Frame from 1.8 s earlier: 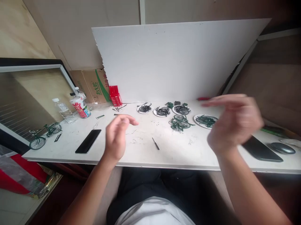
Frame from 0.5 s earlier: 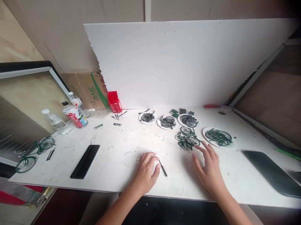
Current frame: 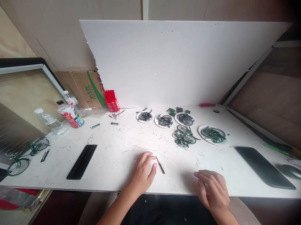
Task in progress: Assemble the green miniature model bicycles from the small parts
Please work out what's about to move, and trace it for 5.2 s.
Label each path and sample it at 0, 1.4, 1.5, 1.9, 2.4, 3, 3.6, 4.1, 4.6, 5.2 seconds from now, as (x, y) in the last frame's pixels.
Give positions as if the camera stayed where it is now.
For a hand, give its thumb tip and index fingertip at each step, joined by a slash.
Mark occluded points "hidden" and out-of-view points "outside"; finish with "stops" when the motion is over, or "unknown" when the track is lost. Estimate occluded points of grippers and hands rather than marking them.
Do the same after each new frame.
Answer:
bunch of green bicycle frames and wheels: (184, 136) (180, 135) (179, 134) (175, 139) (170, 144) (165, 152) stops
left hand: (154, 165)/(157, 161) (153, 166)/(153, 155) (153, 165)/(153, 154) (150, 160)/(150, 150) (145, 155)/(146, 146) (144, 155)/(145, 147) (144, 155)/(146, 146) (145, 156)/(146, 148) stops
right hand: (199, 179)/(193, 176) (175, 135)/(177, 128) (175, 135)/(177, 128) (171, 143)/(171, 134) unknown

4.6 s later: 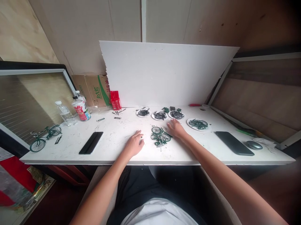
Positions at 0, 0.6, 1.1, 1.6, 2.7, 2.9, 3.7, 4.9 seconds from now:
left hand: (143, 139)/(144, 135) (143, 140)/(144, 136) (143, 139)/(144, 136) (143, 140)/(144, 136) (141, 138)/(141, 131) (138, 137)/(135, 131) (138, 136)/(140, 138) (111, 122)/(111, 120)
right hand: (166, 123)/(169, 122) (168, 127)/(168, 126) (168, 124)/(167, 123) (170, 127)/(162, 127) (164, 131)/(163, 128) (164, 131)/(163, 129) stops

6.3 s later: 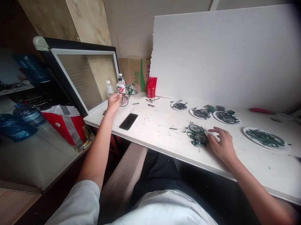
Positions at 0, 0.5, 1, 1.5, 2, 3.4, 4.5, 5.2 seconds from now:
assembled green model bicycle: (126, 93) (170, 98) (182, 109) (192, 115) (191, 118) (195, 123) (191, 118) (189, 115)
left hand: (123, 92)/(124, 93) (165, 97)/(165, 97) (180, 109)/(180, 108) (201, 121)/(191, 116) (203, 122)/(188, 117) (211, 126)/(202, 123) (210, 129)/(193, 118) (205, 133)/(194, 121)
right hand: (209, 134)/(208, 131) (210, 134)/(208, 132) (216, 130)/(214, 129) (201, 128)/(200, 128) (202, 132)/(201, 131) (208, 134)/(207, 135) (201, 136)/(200, 134) (203, 134)/(203, 136)

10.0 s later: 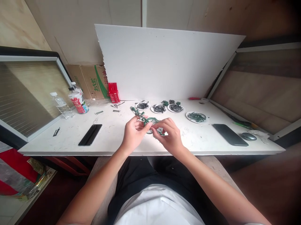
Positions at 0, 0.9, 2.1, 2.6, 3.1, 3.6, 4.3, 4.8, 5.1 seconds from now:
right hand: (153, 128)/(153, 129) (153, 128)/(153, 130) (152, 130)/(155, 131) (153, 131)/(157, 128) (154, 129)/(157, 125) (155, 128)/(156, 124) (154, 129)/(154, 128) (155, 127)/(155, 126) (154, 128)/(154, 125)

